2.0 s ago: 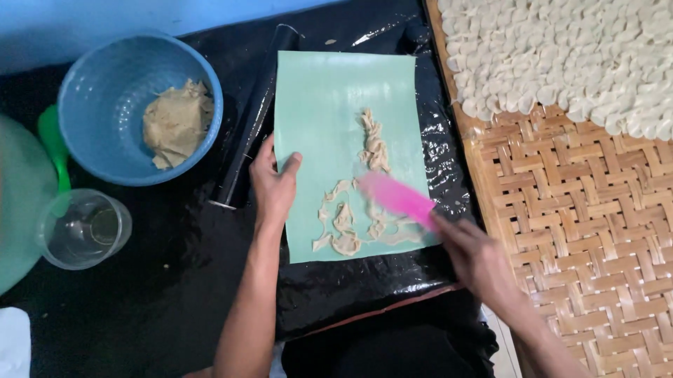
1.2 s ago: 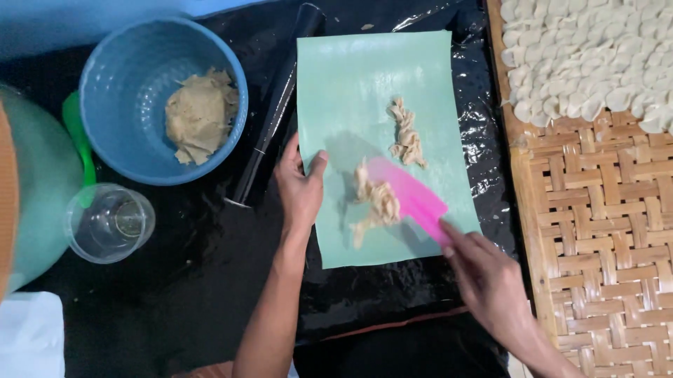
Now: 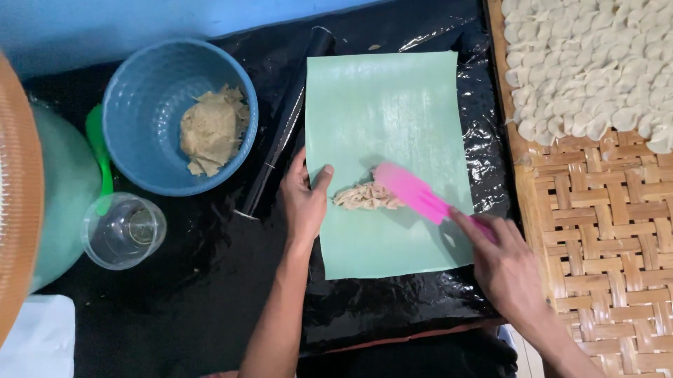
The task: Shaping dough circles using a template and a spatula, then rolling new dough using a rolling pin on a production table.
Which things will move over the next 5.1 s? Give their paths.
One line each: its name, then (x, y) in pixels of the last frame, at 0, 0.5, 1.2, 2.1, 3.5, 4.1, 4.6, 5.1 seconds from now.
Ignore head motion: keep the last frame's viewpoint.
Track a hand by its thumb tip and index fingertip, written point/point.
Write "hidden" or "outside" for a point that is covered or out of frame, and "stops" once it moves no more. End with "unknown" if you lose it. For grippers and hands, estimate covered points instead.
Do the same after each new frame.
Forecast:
pink spatula: (431, 206) (427, 219) (474, 201) (473, 156) stops
black rolling pin: (282, 126) (282, 126) (282, 126) (344, 174) (370, 230) (361, 211) (361, 185) (365, 225)
light green plastic mat: (389, 164) (391, 162) (387, 164) (372, 180) stops
beige dough portion: (368, 196) (371, 192) (341, 206) stops
left hand: (331, 169)/(316, 143) (333, 169)/(318, 147) (310, 167)/(307, 151) (309, 225)/(279, 196) (324, 252)/(330, 224) (340, 237)/(320, 203) (330, 155)/(294, 118) (342, 247)/(315, 213)
right hand: (477, 242)/(457, 209) (451, 255)/(448, 231) (490, 259)/(494, 220) (448, 271)/(429, 232) (408, 243)/(401, 203) (382, 213)/(380, 171) (374, 126)/(383, 84) (394, 220)/(399, 176)

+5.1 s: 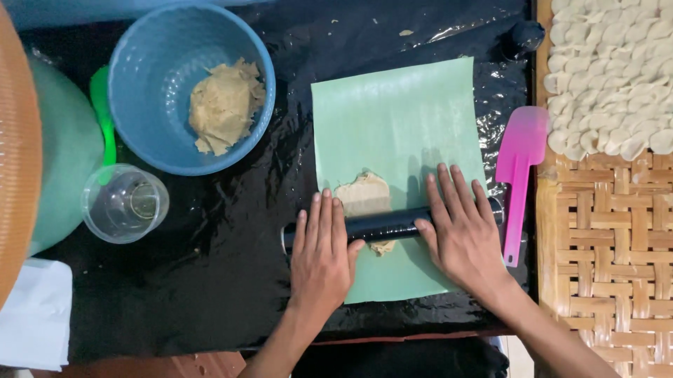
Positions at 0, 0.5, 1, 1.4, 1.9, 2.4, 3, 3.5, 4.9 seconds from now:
black rolling pin: (390, 226) (386, 192) (388, 220) (385, 184) (387, 155) (380, 141) (383, 161) (381, 188) (379, 92)
left hand: (361, 242)/(337, 203) (354, 162)/(320, 119) (352, 242)/(338, 208) (350, 160)/(328, 123) (354, 124)/(339, 95) (344, 174)/(337, 134) (349, 149)/(324, 112) (343, 211)/(331, 177) (356, 117)/(332, 68)
right hand: (419, 221)/(433, 176) (415, 141)/(429, 95) (410, 230)/(423, 193) (396, 153)/(406, 111) (400, 68)/(407, 40) (415, 124)/(422, 109) (402, 146)/(413, 101) (402, 199)/(421, 154) outside/(415, 3)

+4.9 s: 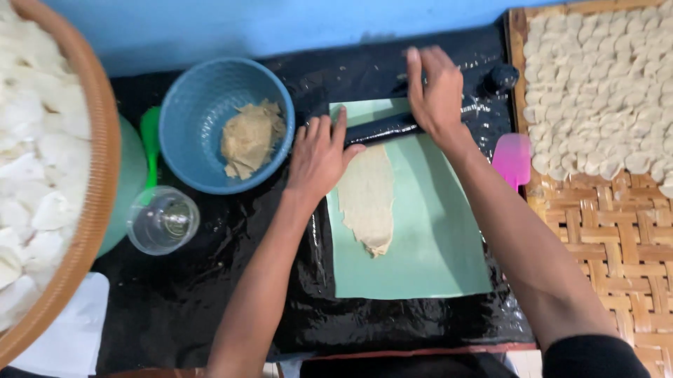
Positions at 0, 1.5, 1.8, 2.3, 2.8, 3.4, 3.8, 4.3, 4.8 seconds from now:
black rolling pin: (383, 129) (388, 150) (387, 110) (387, 128) (388, 154) (392, 127) (391, 130) (394, 136) (394, 191)
left hand: (363, 149)/(341, 110) (358, 170)/(356, 136) (357, 130)/(354, 94) (351, 161)/(354, 125) (355, 180)/(352, 146) (373, 117)/(350, 78) (364, 143)/(353, 105) (357, 156)/(356, 124) (365, 191)/(343, 150)
right hand: (412, 53)/(409, 58) (400, 144)/(414, 106) (400, 89)/(414, 64) (402, 143)/(417, 101) (411, 177)/(415, 140) (405, 111)/(420, 71) (407, 123)/(422, 83) (415, 94)/(428, 72) (408, 185)/(424, 143)

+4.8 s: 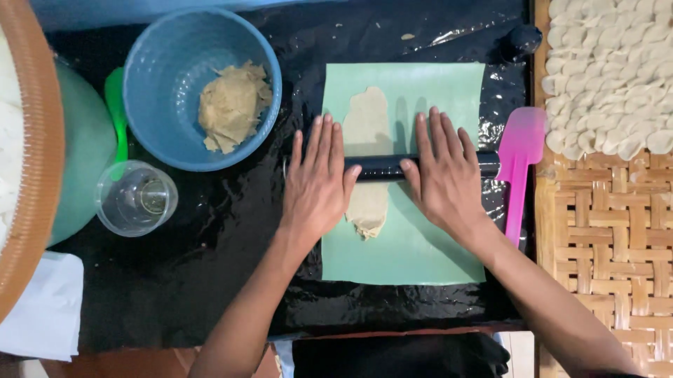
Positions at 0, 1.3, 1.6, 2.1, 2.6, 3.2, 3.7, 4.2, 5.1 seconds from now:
black rolling pin: (390, 168) (376, 179) (380, 163) (391, 207) (375, 156) (379, 166) (385, 168) (383, 123) (385, 104)
left hand: (359, 167)/(336, 121) (351, 204)/(344, 168) (348, 155)/(326, 116) (350, 220)/(342, 186) (355, 156)/(327, 115) (354, 182)/(328, 141) (360, 166)/(340, 130) (351, 90)/(323, 55) (343, 56)/(308, 21)
right hand: (405, 161)/(425, 116) (402, 177)/(402, 134) (400, 129)/(400, 92) (406, 219)/(415, 172) (393, 121)/(408, 78) (401, 158)/(418, 113) (412, 152)/(425, 110) (408, 70)/(425, 35) (409, 33)/(426, 3)

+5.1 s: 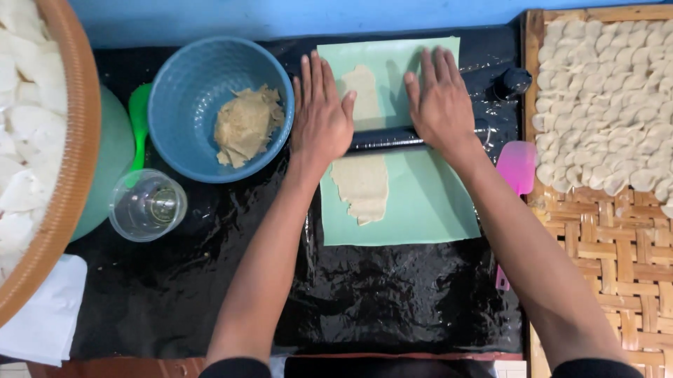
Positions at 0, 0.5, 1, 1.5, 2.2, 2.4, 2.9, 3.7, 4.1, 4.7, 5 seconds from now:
pink spatula: (514, 181) (514, 181) (514, 181) (514, 181) (514, 181) (517, 193) (467, 199) (245, 151) (243, 129) (258, 131) (253, 136)
black rolling pin: (389, 139) (394, 205) (391, 194) (398, 243) (364, 204) (299, 195) (271, 209) stops
blue plastic bowl: (221, 109) (221, 109) (221, 109) (221, 109) (221, 109) (221, 109) (221, 109) (236, 111) (229, 111) stops
left hand: (352, 92)/(321, 59) (357, 226)/(337, 188) (350, 164)/(329, 127) (356, 264)/(341, 227) (330, 255)/(307, 231) (290, 244)/(263, 230) (331, 246)/(314, 219) (236, 154)/(226, 159) (236, 141)/(239, 147) (253, 122)/(250, 131) (248, 128)/(245, 140)
right hand: (413, 75)/(429, 50) (417, 221)/(438, 180) (414, 160)/(429, 128) (425, 264)/(444, 225) (512, 241)/(539, 222) (505, 228)/(535, 210) (464, 241)/(479, 220) (292, 126)/(305, 114) (286, 131)/(301, 98) (280, 134)/(287, 100) (279, 142)/(292, 103)

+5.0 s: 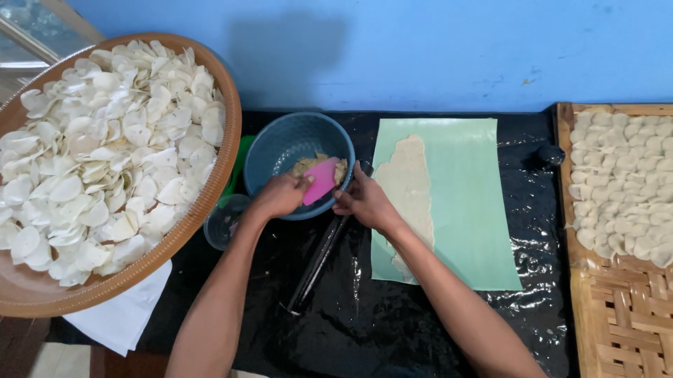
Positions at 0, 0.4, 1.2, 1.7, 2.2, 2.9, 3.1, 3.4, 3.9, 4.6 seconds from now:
pink spatula: (313, 186) (312, 184) (303, 198) (302, 209) (298, 202) (404, 254) (413, 269) (414, 266) (371, 266) (414, 274)
blue plastic bowl: (299, 166) (299, 169) (293, 177) (296, 182) (294, 184) (282, 187) stops
small dough lump: (341, 171) (351, 169) (332, 186) (328, 197) (327, 180) (432, 239) (443, 252) (443, 254) (441, 255) (446, 253)
left hand: (312, 178)/(306, 189) (306, 175)/(295, 204) (305, 190)/(288, 215) (308, 200)/(292, 216) (301, 192)/(281, 222) (402, 259)/(389, 270) (400, 295)/(409, 255) (397, 303)/(413, 256) (361, 283)/(357, 284) (403, 289)/(394, 290)
right hand: (338, 191)/(350, 161) (342, 199)/(352, 172) (342, 197)/(352, 167) (342, 191)/(344, 179) (357, 193)/(351, 174) (483, 305)/(474, 274) (485, 305)/(473, 277) (482, 307)/(470, 279) (443, 265)/(443, 244) (459, 226)/(446, 229)

